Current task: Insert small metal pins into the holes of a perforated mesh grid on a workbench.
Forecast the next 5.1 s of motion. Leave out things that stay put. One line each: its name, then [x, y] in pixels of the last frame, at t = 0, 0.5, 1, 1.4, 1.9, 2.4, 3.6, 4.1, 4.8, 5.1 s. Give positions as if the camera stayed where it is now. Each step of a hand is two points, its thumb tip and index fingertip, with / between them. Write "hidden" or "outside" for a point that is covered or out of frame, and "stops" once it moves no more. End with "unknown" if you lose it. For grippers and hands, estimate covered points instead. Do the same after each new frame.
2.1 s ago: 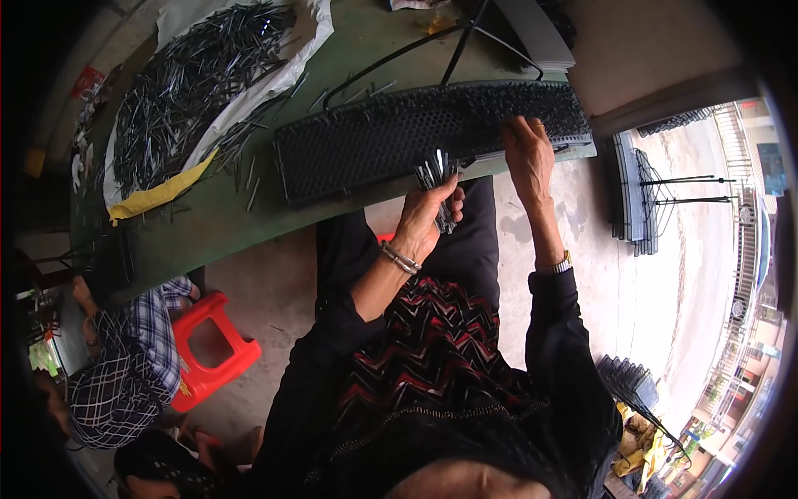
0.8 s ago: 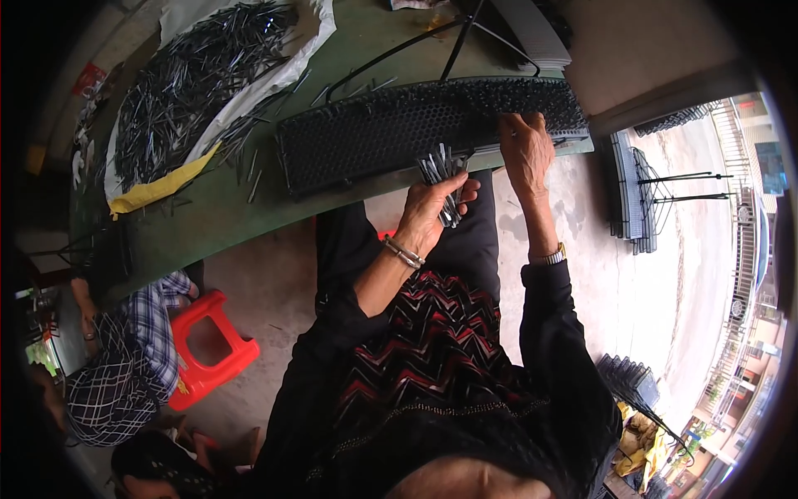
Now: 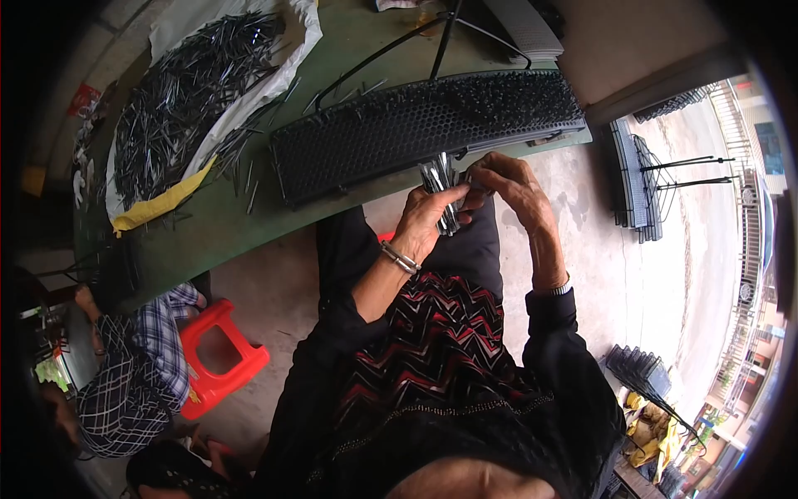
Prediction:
bundle of metal pins: [441, 188] [427, 178] [427, 181] [422, 174] [415, 175] [417, 178] [422, 178] [428, 179] stops
left hand: [466, 185]/[470, 182] [447, 168]/[452, 167] [436, 167]/[441, 170] [435, 162]/[441, 167] [435, 161]/[441, 163] [436, 163]/[441, 164] [441, 166]/[448, 172] [452, 169]/[461, 173] [451, 177]/[455, 186] [452, 178]/[458, 184]
right hand: [480, 171]/[477, 177] [493, 142]/[491, 143] [475, 95]/[475, 95] [469, 94]/[471, 91] [450, 132]/[449, 128] [476, 121]/[474, 122] [451, 146]/[452, 148] [462, 160]/[461, 163] [467, 155]/[461, 156] [468, 153]/[462, 155]

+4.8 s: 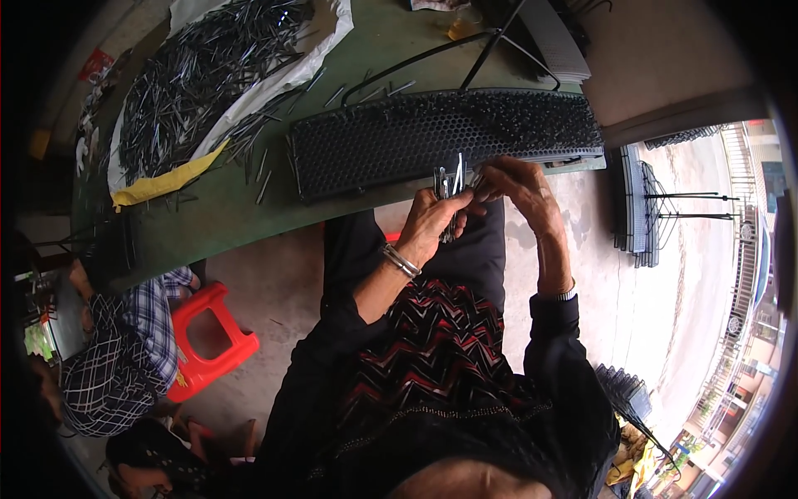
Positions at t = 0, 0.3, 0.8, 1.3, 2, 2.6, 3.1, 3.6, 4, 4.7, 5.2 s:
bundle of metal pins: [450, 193] [451, 192] [443, 188] [447, 192] [445, 195] [451, 196] [467, 204] [454, 193] [454, 193] [462, 203] [465, 207]
left hand: [471, 191]/[474, 200] [473, 192]/[477, 199] [464, 182]/[468, 187] [464, 183]/[470, 182] [466, 182]/[469, 190] [473, 186]/[478, 197] [493, 206]/[488, 218] [478, 187]/[481, 190] [472, 178]/[481, 176] [484, 196]/[491, 202] [491, 207]/[493, 211]
right hand: [490, 171]/[483, 171] [491, 170]/[484, 170] [515, 151]/[512, 152] [521, 124]/[521, 121] [519, 127]/[516, 124] [506, 142]/[510, 125] [500, 172]/[498, 180] [544, 146]/[539, 145] [534, 138]/[531, 134] [524, 144]/[524, 137] [491, 195]/[489, 192]

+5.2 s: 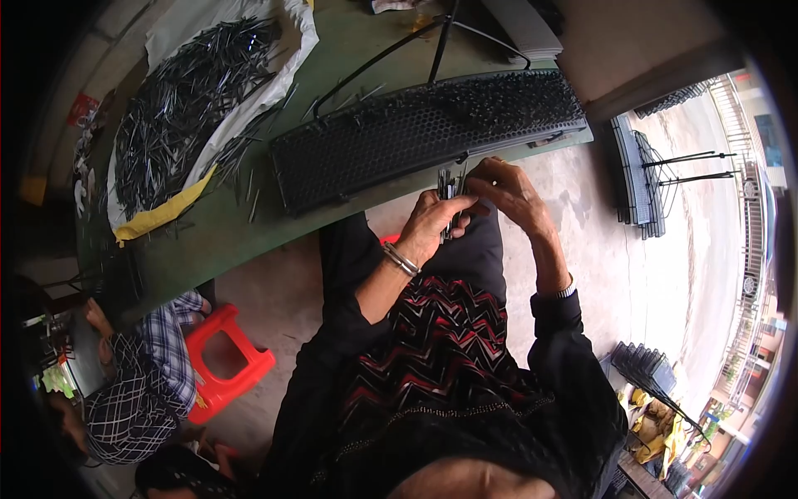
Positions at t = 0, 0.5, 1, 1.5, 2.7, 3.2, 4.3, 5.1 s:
bundle of metal pins: [449, 198] [440, 192] [441, 198] [441, 199] [423, 185] [425, 184] [413, 176] [420, 178]
left hand: [475, 195]/[478, 199] [466, 182]/[472, 185] [460, 183]/[469, 188] [457, 183]/[468, 190] [439, 165]/[456, 172] [447, 175]/[459, 174] [426, 158]/[436, 160] [445, 165]/[448, 173]
right hand: [474, 183]/[472, 181] [520, 140]/[520, 140] [519, 122]/[524, 121] [509, 126]/[513, 125] [457, 89]/[467, 86] [448, 100]/[450, 94] [449, 172]/[444, 160] [454, 150]/[450, 151]

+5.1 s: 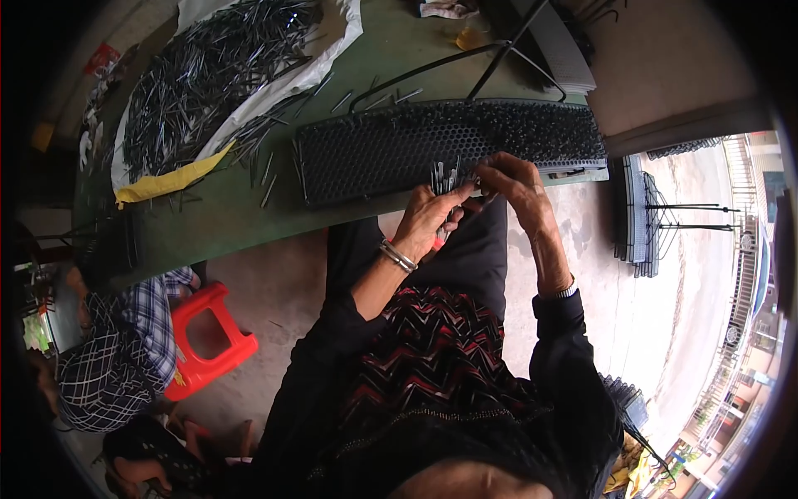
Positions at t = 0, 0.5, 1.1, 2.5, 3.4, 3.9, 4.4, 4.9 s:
right hand: [483, 171]/[478, 170] [482, 175]/[481, 181] [516, 129]/[515, 129] [493, 126]/[497, 124] [507, 162]/[503, 162] [517, 134]/[517, 133] [509, 137]/[508, 134] [503, 137]/[504, 133]

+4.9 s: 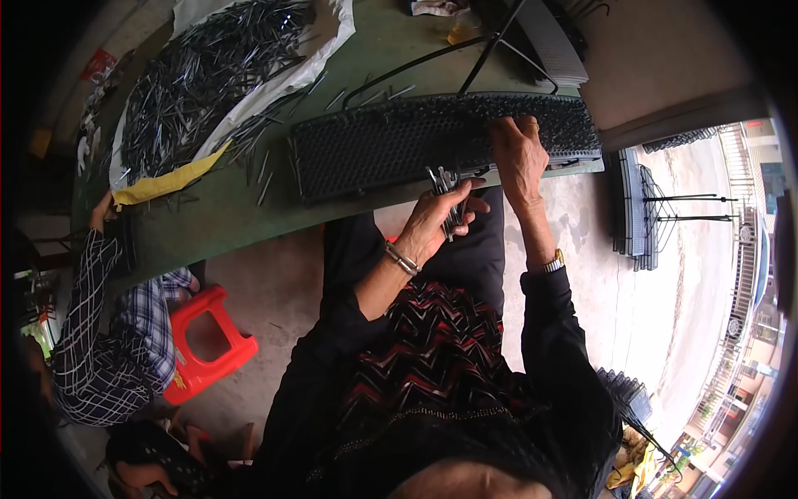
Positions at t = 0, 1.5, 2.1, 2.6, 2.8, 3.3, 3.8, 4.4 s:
left hand: [469, 182]/[482, 186] [472, 185]/[482, 181] [473, 190]/[478, 187] [472, 194]/[478, 191] [476, 196]/[482, 196] [478, 198]/[484, 199] [468, 184]/[475, 186] [465, 185]/[471, 186]
right hand: [496, 129]/[497, 126] [509, 137]/[508, 130] [506, 151]/[509, 145] [486, 189]/[486, 189] [493, 177]/[494, 178] [490, 182]/[490, 182] [524, 141]/[524, 140] [515, 137]/[514, 138]

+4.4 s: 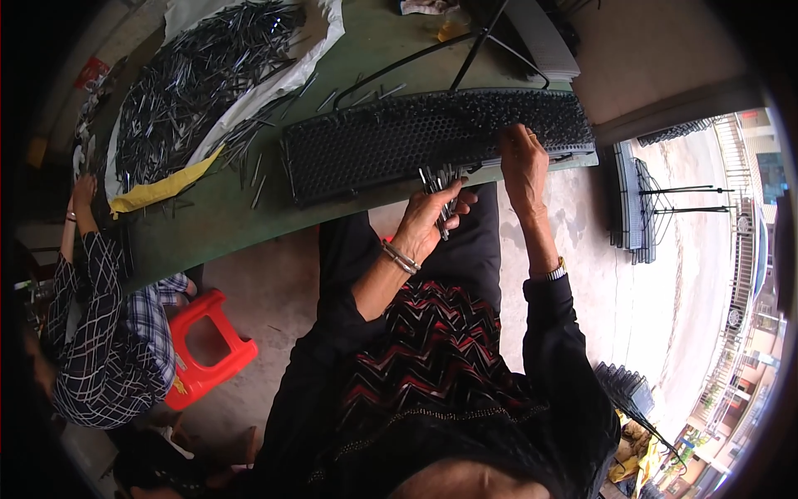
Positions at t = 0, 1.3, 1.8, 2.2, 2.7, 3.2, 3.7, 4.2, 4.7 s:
left hand: [459, 182]/[465, 183] [463, 181]/[470, 187] [466, 180]/[471, 186] [461, 176]/[467, 182] [447, 174]/[455, 175] stops
right hand: [508, 133]/[507, 134] [503, 141]/[504, 131] [476, 174]/[476, 176] [475, 163]/[473, 167] [484, 108]/[483, 105] [479, 104]/[479, 101] [473, 108]/[475, 106] stops

